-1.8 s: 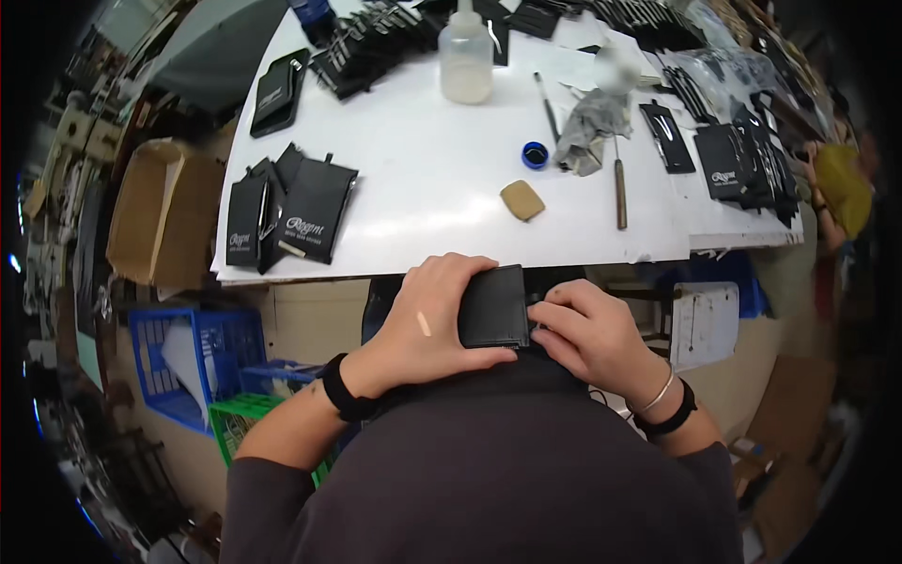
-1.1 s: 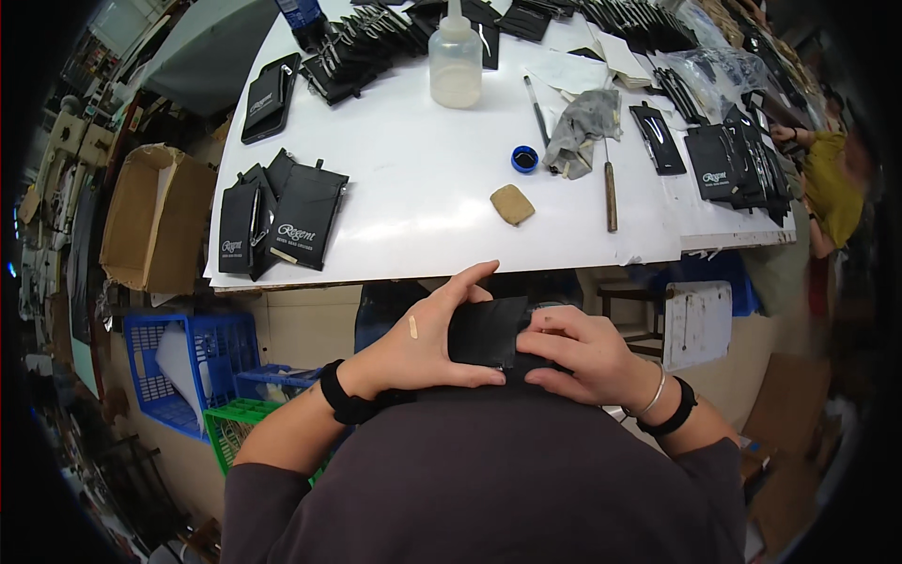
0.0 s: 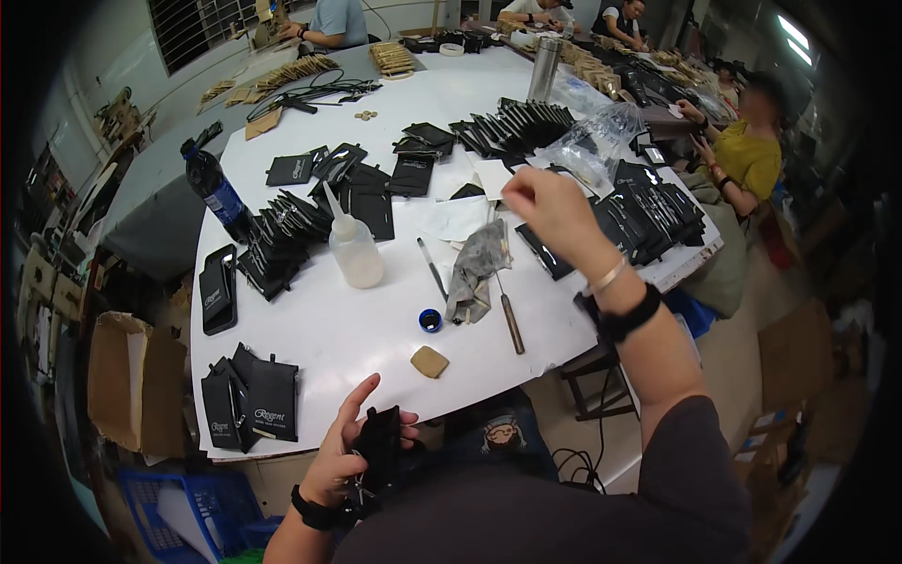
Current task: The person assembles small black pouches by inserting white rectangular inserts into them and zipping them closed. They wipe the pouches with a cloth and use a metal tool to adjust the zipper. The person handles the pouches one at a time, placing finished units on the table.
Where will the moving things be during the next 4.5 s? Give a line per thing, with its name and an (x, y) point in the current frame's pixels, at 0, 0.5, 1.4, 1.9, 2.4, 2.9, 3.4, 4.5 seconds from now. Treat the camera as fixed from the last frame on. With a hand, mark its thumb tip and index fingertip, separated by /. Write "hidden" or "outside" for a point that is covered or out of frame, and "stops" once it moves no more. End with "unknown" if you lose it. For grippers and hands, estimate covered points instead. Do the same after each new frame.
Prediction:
black zippered pouch with window: (378, 444) (367, 456) (384, 498) (396, 494) (399, 498) (393, 479) (390, 482) (398, 427)
white rectangular card: (493, 179) (487, 181) (438, 396) (450, 383) (416, 427) (401, 450) (395, 479) (403, 434)
left hand: (367, 464)/(373, 378) (334, 454)/(380, 399) (348, 521)/(422, 444) (359, 499)/(420, 428) (353, 489)/(436, 450) (330, 449)/(429, 431) (323, 447)/(427, 421) (374, 425)/(350, 355)
right hand: (510, 196)/(513, 193) (489, 184)/(509, 177) (459, 391)/(461, 388) (486, 357)/(480, 324) (435, 399)/(428, 381) (419, 413)/(414, 407) (418, 435)/(413, 430) (404, 474)/(417, 403)

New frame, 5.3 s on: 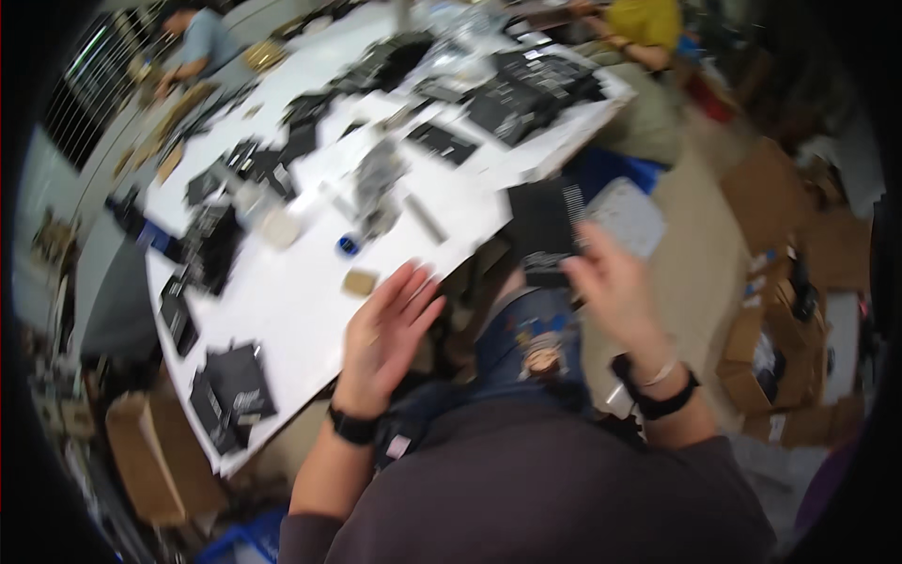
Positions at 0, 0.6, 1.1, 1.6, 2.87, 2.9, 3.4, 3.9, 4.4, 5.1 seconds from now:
black zippered pouch with window: (545, 228) (525, 131) (442, 95) (464, 93) (416, 125) (419, 138) (443, 202) (471, 200) (526, 216) (557, 229)
white rectangular card: hidden hidden (447, 97) (469, 95) (422, 129) (425, 141) (450, 203) (478, 199) (534, 218) (563, 232)
translucent white foam sheet: hidden hidden hidden hidden (588, 22) (583, 22) (471, 176) (486, 180) (540, 202) (566, 219)
translucent white foam sheet: hidden hidden hidden hidden (586, 4) (579, 1) (438, 133) (446, 138) stops
left hand: (387, 285)/(411, 265) (418, 174)/(424, 187) (420, 59)/(442, 109) (442, 56)/(464, 118) (376, 103)/(414, 127) (371, 109)/(416, 128) (410, 185)/(437, 175) (441, 184)/(462, 167) (523, 199)/(527, 192) (559, 222)/(555, 206)
right hand: (571, 264)/(579, 224) (561, 177)/(557, 135) (584, 34)/(588, 27) (561, 46)/(551, 42) (593, 22)/(595, 17) (594, 23)/(595, 15) (474, 126)/(474, 133) (489, 168)/(489, 167) (549, 175)/(552, 180) (555, 177)/(553, 182)

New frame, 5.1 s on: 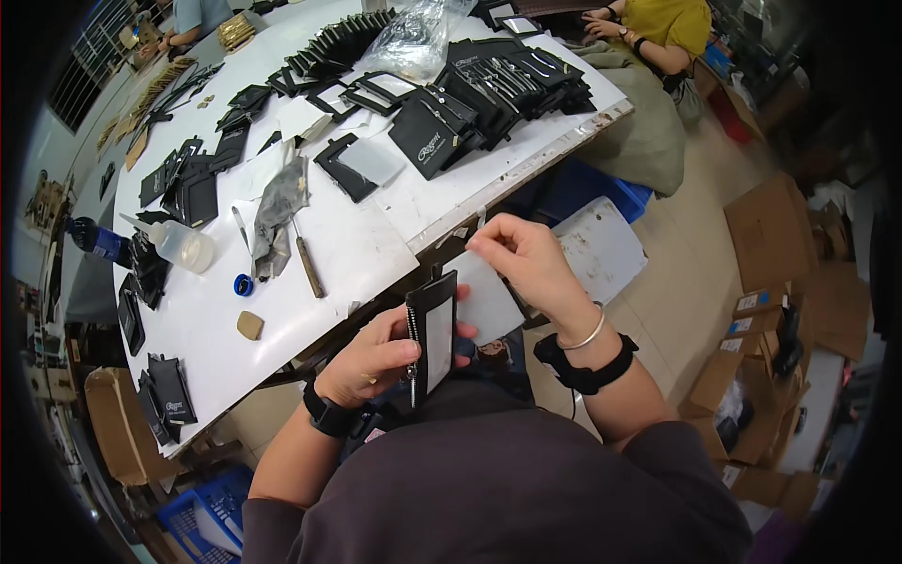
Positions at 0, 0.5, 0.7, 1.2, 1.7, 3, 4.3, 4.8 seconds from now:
black zippered pouch with window: (433, 336) (388, 328) (393, 336) (381, 296) (352, 267) (392, 273) (447, 279) (404, 284)
white rectangular card: (440, 340) (396, 332) (401, 340) (388, 301) hidden hidden hidden hidden
translucent white foam sheet: (481, 296) (461, 280) (453, 286) (424, 237) (384, 278) (422, 292) (519, 279) (452, 291)
left hand: (416, 346)/(458, 288) (360, 323)/(418, 276) (362, 329)/(419, 286) (348, 287)/(382, 245) (352, 279)/(329, 236) (390, 274)/(400, 252) (462, 301)/(428, 254) (437, 294)/(403, 254)
right hand: (478, 241)/(479, 243) (488, 282)/(482, 272) (472, 257)/(465, 247) (429, 260)/(437, 245) (383, 311)/(378, 233) (429, 333)/(427, 311) (516, 313)/(516, 275) (460, 326)/(459, 277)

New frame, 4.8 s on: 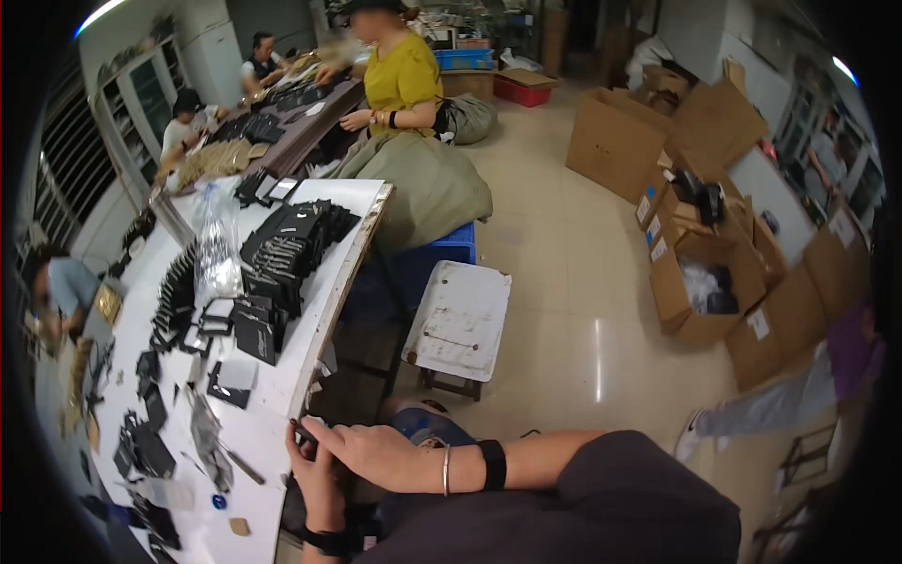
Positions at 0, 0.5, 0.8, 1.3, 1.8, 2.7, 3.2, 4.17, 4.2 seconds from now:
black zippered pouch with window: (304, 441) (309, 431) (317, 434) (345, 425) (364, 430) (370, 426) (367, 421) (393, 410) (394, 410)
translucent white foam sheet: (318, 430) (332, 422) (380, 465) (390, 439) (392, 436) (397, 421) (400, 421) (419, 410) (421, 411)
left hand: (325, 436)/(294, 421) (329, 438)/(295, 417) (329, 435)/(290, 409) (367, 426)/(329, 405) (376, 427)/(338, 393) (374, 425)/(365, 404) (367, 450)/(369, 406) (392, 410)/(391, 395) (394, 408)/(393, 395)
right hand: (344, 450)/(316, 418) (341, 435)/(320, 411) (363, 453)/(359, 446) (385, 430)/(388, 421) (384, 429)/(382, 417) (388, 422)/(381, 405) (384, 422)/(381, 418) (417, 433)/(414, 435) (419, 435)/(416, 437)

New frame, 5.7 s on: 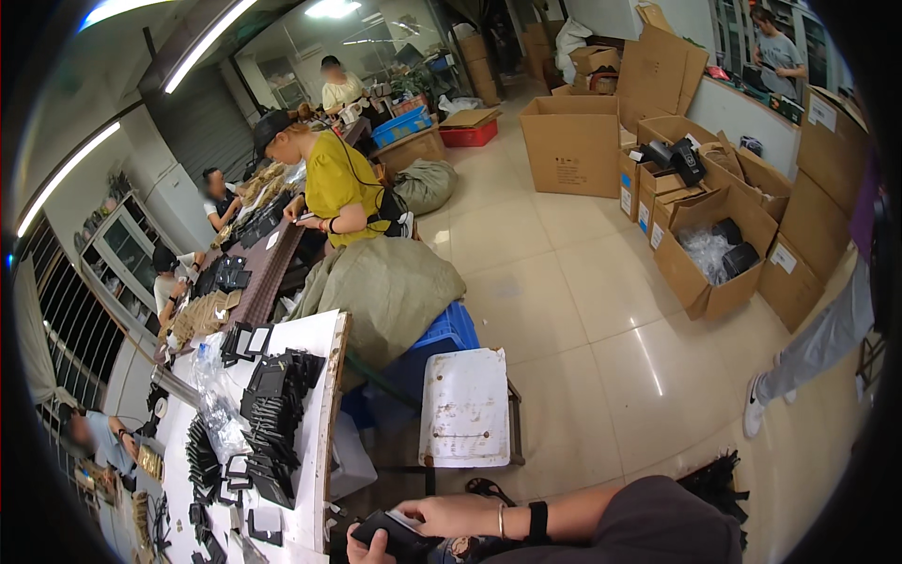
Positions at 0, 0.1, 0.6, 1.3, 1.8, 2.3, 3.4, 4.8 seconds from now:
black zippered pouch with window: (388, 536) (389, 536) (394, 536) (389, 542) (385, 541) (391, 545) (368, 549) (348, 546)
left hand: (381, 534)/(379, 524) (381, 534)/(378, 524) (389, 546)/(377, 526) (384, 554)/(371, 528) (376, 551)/(367, 526) (385, 556)/(373, 531) (356, 545)/(358, 535) outside/(388, 551)
right hand: (408, 529)/(394, 522) (404, 527)/(390, 517) (395, 525)/(392, 515) (395, 535)/(388, 526) (408, 539)/(390, 532) (396, 536)/(377, 525) (383, 546)/(373, 537) (367, 539)/(360, 532)

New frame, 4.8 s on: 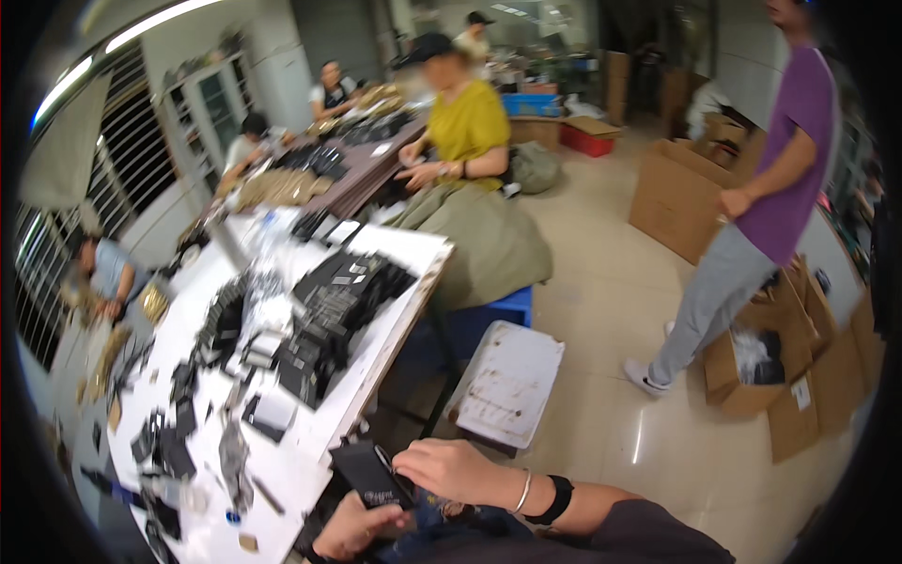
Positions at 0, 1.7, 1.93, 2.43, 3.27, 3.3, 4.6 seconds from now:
black zippered pouch with window: (371, 475) (351, 540) (351, 547) (333, 539) (296, 523) (285, 519) (239, 552)
left hand: (398, 518)/(400, 492) (367, 538)/(327, 515) (367, 545)/(327, 524) (362, 545)/(317, 525) (318, 530)/(278, 503) (307, 525)/(269, 500) (248, 548)/(231, 532)
right hand: (404, 473)/(400, 464) (364, 535)/(345, 530) (367, 541)/(343, 536) (349, 544)/(335, 538) (308, 512)/(290, 498) (303, 510)/(285, 492) (251, 552)/(224, 544)

